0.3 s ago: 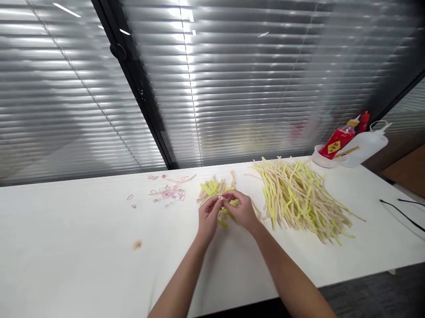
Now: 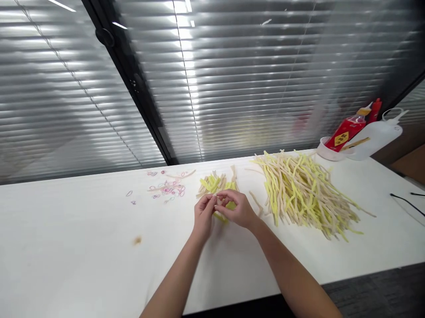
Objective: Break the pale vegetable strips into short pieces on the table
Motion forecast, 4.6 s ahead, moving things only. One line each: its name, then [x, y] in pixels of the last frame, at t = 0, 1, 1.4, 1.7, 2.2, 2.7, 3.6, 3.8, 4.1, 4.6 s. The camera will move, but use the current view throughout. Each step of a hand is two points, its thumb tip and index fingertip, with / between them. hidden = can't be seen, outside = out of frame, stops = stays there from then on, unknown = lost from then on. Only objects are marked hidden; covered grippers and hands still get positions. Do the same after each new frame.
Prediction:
beige pipe cleaner strip: [214, 200] [207, 201] [211, 200] [216, 196] [232, 196] [236, 192] [213, 202] [212, 199] [211, 193] [217, 198]
left hand: [216, 197]/[219, 200] [196, 190]/[196, 195] [199, 190]/[201, 194] [205, 193]/[205, 194] [219, 210]/[223, 201] [222, 205]/[221, 201] [212, 196]/[208, 193] [215, 198]/[211, 191] [218, 200]/[218, 198] [217, 202]/[213, 201]
right hand: [218, 206]/[216, 196] [223, 205]/[223, 208] [230, 196]/[228, 196] [239, 187]/[238, 188] [257, 175]/[256, 177] [269, 173]/[268, 173] [215, 210]/[215, 208] [216, 209]/[217, 211] [219, 204]/[219, 205] [221, 200]/[225, 203]

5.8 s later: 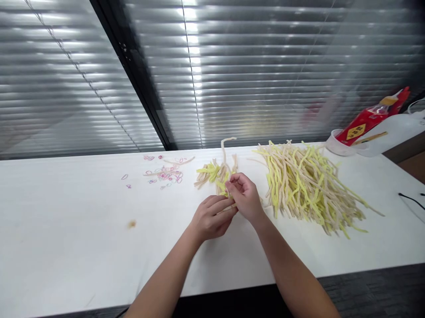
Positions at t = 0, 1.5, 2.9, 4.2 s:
beige pipe cleaner strip: [226, 172] [195, 184] hidden hidden
small pile of folded yellow and beige strips: [216, 177] [216, 177] [224, 195] [232, 209]
left hand: [231, 216]/[231, 211] [196, 182]/[195, 183] [204, 185]/[205, 185] [211, 185]/[212, 180]
right hand: [227, 182]/[230, 184] [210, 207]/[202, 194] [231, 192]/[231, 194] [221, 188]/[213, 181]

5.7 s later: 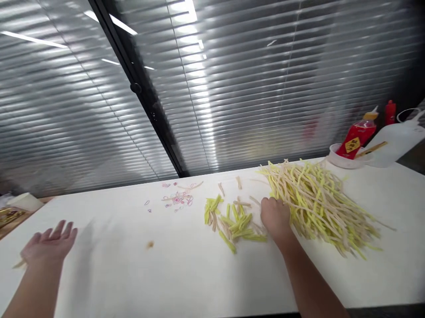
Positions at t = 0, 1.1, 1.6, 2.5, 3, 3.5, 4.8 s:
beige pipe cleaner strip: hidden [230, 208] [232, 202] [232, 200] [233, 202] [230, 193] [226, 212]
left hand: [51, 229]/[61, 225] [236, 211]/[233, 218] [236, 213]/[231, 219] [235, 214]/[228, 220] [234, 209]/[232, 212] [228, 207]/[227, 208] [222, 213]/[223, 218]
right hand: [270, 206]/[267, 207] [231, 208]/[231, 210] [231, 208]/[235, 215] [231, 203]/[236, 213] [232, 206]/[234, 211] [233, 205]/[237, 212] [249, 198]/[243, 200]

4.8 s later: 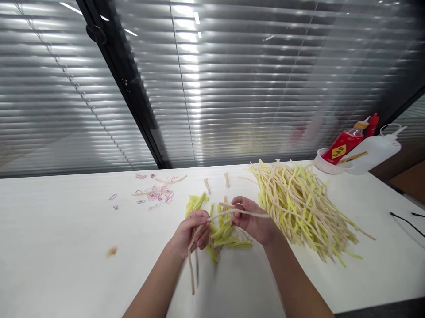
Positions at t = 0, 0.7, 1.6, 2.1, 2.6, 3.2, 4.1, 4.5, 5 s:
beige pipe cleaner strip: [212, 217] [215, 216] [219, 216] [226, 214] [234, 215] [302, 217] [288, 195] hidden hidden
small pile of folded yellow and beige strips: [218, 228] [218, 228] [218, 228] [218, 228] [218, 228] [218, 219] [215, 215] [213, 214] [212, 217]
left hand: [207, 219]/[208, 225] [216, 217]/[216, 225] [218, 211]/[221, 227] [220, 216]/[220, 238] [215, 210]/[225, 228] [229, 242]/[227, 228] [220, 220]/[224, 217] [222, 226]/[228, 223] [193, 209]/[190, 195]
right hand: [241, 203]/[233, 204] [222, 211]/[216, 203] [221, 212]/[222, 215] [230, 201]/[232, 205] [246, 194]/[248, 196] [318, 186]/[318, 187] [288, 193]/[284, 192] [283, 190]/[283, 184] [292, 191]/[288, 185]

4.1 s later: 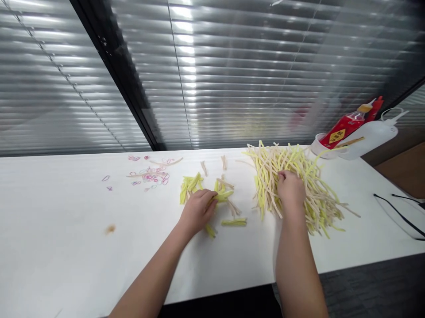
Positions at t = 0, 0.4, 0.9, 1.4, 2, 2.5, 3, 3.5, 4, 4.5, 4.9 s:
yellow pipe cleaner strip: hidden hidden hidden hidden [204, 187] [206, 191] [212, 188] [213, 191] [216, 194] [222, 196] [222, 193]
left hand: [216, 200]/[219, 197] [218, 205]/[223, 203] [189, 190]/[186, 177] [194, 190]/[190, 176] [196, 182]/[191, 172] [205, 186]/[207, 180] [211, 191]/[211, 193] [213, 194]/[214, 195] [214, 193]/[214, 187] [221, 205]/[219, 205] [221, 206]/[219, 203]
right hand: [282, 176]/[278, 175] [279, 173]/[279, 167] [287, 173]/[283, 168] [216, 202]/[207, 193] [218, 192]/[216, 184] [209, 198]/[209, 199] [222, 189]/[220, 189] [220, 195]/[218, 194] [219, 197]/[218, 196] [232, 184]/[230, 185] [227, 184]/[224, 183]

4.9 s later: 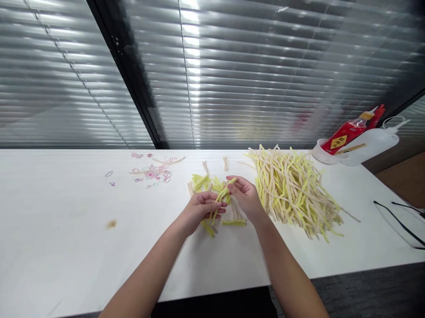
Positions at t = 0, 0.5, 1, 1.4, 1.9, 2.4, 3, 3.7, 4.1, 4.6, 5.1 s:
yellow pipe cleaner strip: [223, 193] [220, 187] [218, 186] [218, 185] [216, 181] [307, 180] hidden hidden hidden hidden hidden
bunch of folded beige strips: hidden hidden [206, 211] [206, 211] [206, 211] [206, 211] [204, 193] [189, 189] [198, 205] [192, 200] [196, 201]
small pile of folded yellow and beige strips: [214, 194] [214, 194] [214, 194] [214, 194] [214, 194] [214, 194] [213, 194] [212, 186] [212, 186] [213, 189] [214, 190]
left hand: [223, 205]/[220, 202] [216, 192]/[216, 197] [208, 191]/[205, 198] [205, 186]/[200, 195] [192, 179]/[193, 182] [194, 195]/[195, 183] [208, 198]/[210, 192] [196, 189]/[192, 181] [210, 189]/[210, 192] [202, 186]/[196, 191] [207, 190]/[203, 190]
right hand: [228, 184]/[226, 183] [228, 187]/[224, 187] [239, 184]/[235, 185] [237, 185]/[242, 192] [238, 185]/[240, 186] [302, 175]/[306, 173] [229, 192]/[227, 192] [218, 201]/[215, 202] [212, 200]/[210, 198] [225, 194]/[225, 188] [230, 188]/[229, 187]

